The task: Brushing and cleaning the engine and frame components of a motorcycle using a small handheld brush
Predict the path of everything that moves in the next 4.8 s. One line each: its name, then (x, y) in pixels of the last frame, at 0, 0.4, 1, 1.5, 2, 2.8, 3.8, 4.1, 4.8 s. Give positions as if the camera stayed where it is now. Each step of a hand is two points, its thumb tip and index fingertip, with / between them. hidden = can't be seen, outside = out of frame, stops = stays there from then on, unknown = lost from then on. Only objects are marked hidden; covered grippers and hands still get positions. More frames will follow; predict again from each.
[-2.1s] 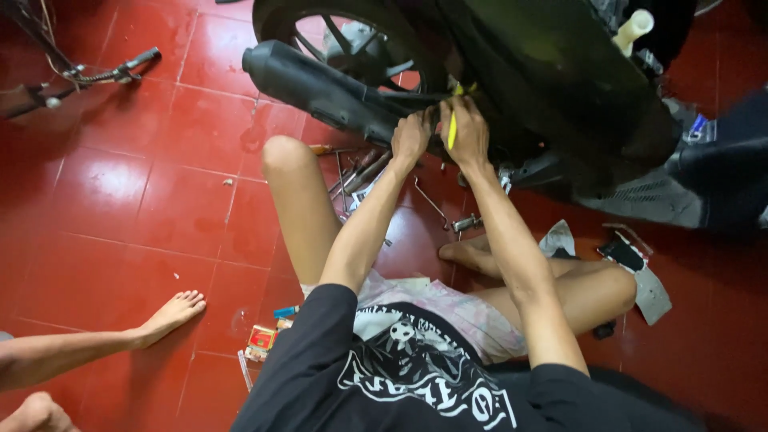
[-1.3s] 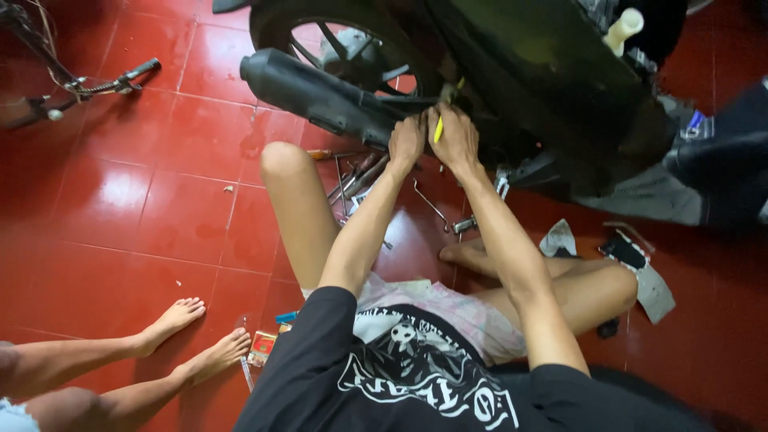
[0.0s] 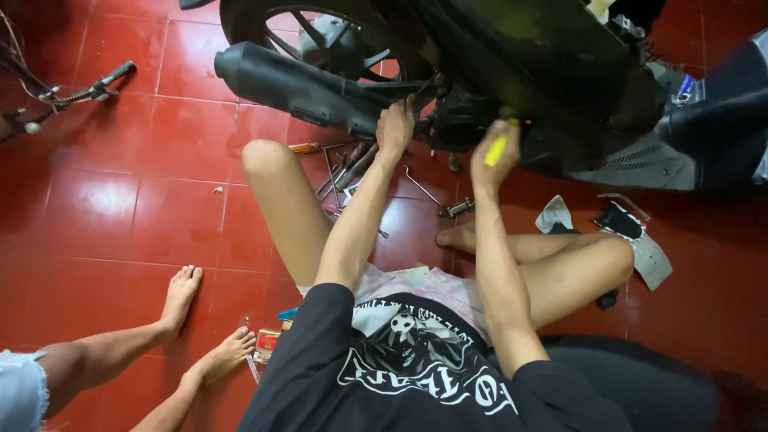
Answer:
small yellow-handled brush: (503, 139) (476, 141) (485, 138) (461, 128) (476, 123) (499, 132) (482, 132) (484, 139) (457, 144)
right hand: (498, 125)/(493, 127) (470, 130)/(465, 135) (476, 124)/(477, 125) (453, 118)/(450, 126) (475, 109)/(463, 119) (498, 116)/(486, 120) (473, 115)/(470, 114) (476, 124)/(476, 129) (445, 137)/(442, 143)

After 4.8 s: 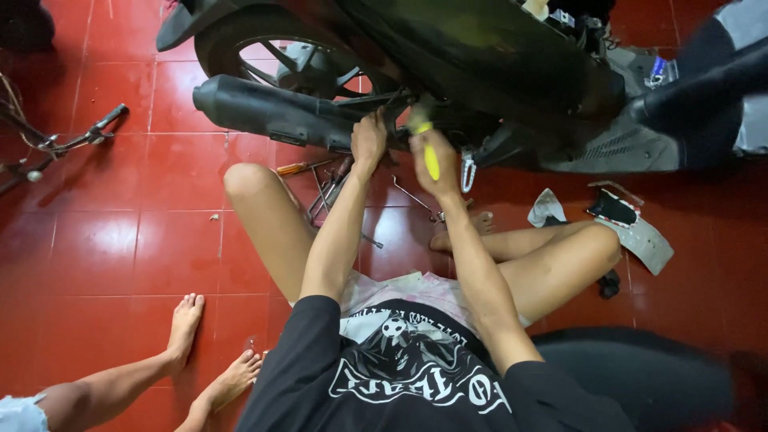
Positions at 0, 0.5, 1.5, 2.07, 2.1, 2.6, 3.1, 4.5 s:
small yellow-handled brush: (427, 144) (466, 137) (461, 134) (404, 128) (403, 128) (409, 120) (407, 127) (407, 119)
right hand: (414, 139)/(414, 145) (468, 123)/(457, 131) (451, 114)/(451, 118) (397, 130)/(403, 125) (394, 131)/(402, 123) (401, 119)/(405, 117) (395, 130)/(400, 128) (397, 120)/(405, 115)

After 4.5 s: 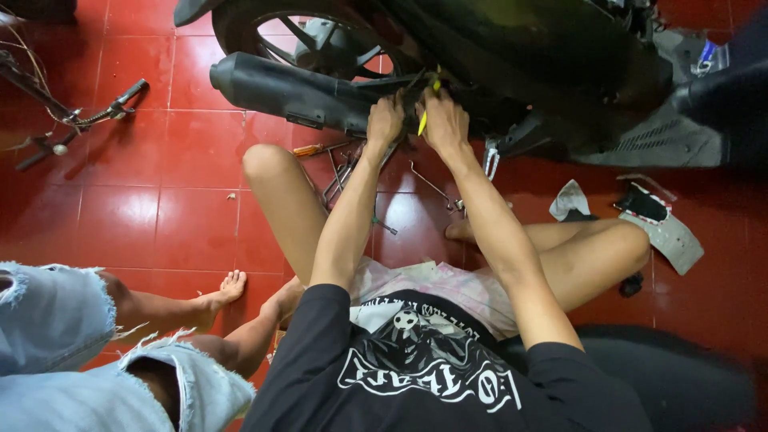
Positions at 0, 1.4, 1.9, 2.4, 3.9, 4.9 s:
small yellow-handled brush: (428, 106) (420, 130) (416, 135) (414, 145) (427, 123) (427, 116)
right hand: (418, 106)/(427, 102) (410, 135)/(415, 128) (407, 138)/(408, 129) (403, 148)/(405, 142) (413, 126)/(420, 120) (414, 115)/(422, 109)

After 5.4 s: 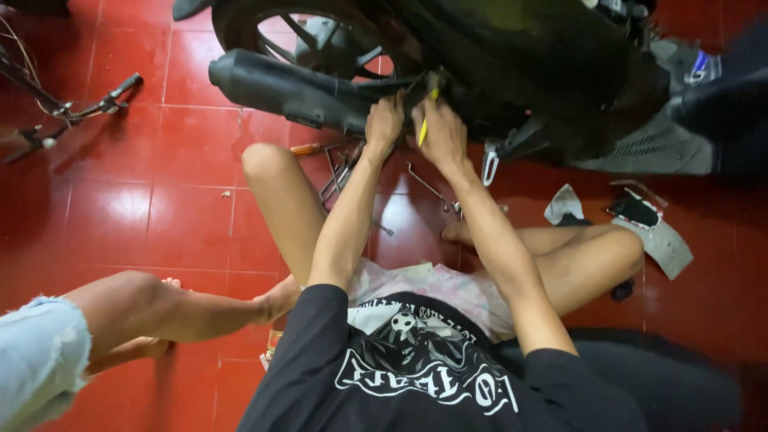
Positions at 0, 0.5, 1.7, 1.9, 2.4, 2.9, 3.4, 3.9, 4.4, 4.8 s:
small yellow-handled brush: (428, 114) (431, 113) (426, 109) (421, 110) (420, 109) (419, 115) (423, 106) (414, 129) (424, 116) (426, 116)
right hand: (417, 113)/(423, 106) (423, 116)/(431, 102) (414, 116)/(427, 97) (426, 118)/(425, 118) (418, 121)/(418, 124) (422, 122)/(414, 106) (427, 104)/(428, 90) (407, 143)/(412, 123) (419, 117)/(422, 110) (416, 123)/(424, 102)

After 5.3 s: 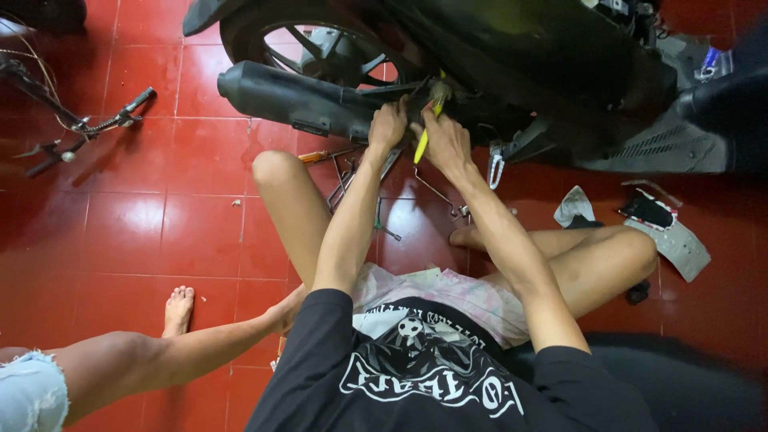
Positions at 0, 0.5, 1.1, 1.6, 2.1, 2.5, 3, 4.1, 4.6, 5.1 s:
right hand: (414, 128)/(425, 113) (424, 127)/(426, 118) (421, 127)/(425, 124) (422, 129)/(424, 124) (415, 130)/(418, 128) (424, 113)/(428, 108) (413, 131)/(429, 116) (420, 110)/(429, 118) (416, 128)/(422, 131) (422, 111)/(426, 111)

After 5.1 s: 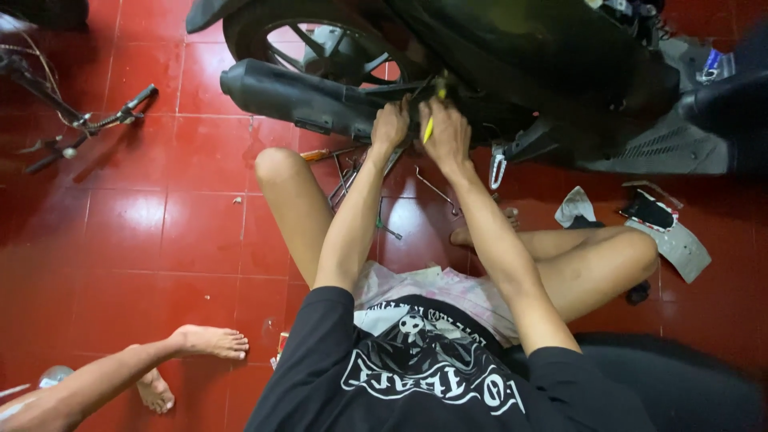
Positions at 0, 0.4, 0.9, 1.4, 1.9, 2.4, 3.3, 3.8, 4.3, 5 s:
right hand: (424, 107)/(427, 108) (422, 115)/(427, 113) (419, 116)/(425, 116) (416, 124)/(424, 127) (424, 117)/(429, 106) (427, 112)/(426, 118) (429, 114)/(430, 114) (428, 121)/(428, 124) (428, 112)/(429, 114) (424, 110)/(424, 115)

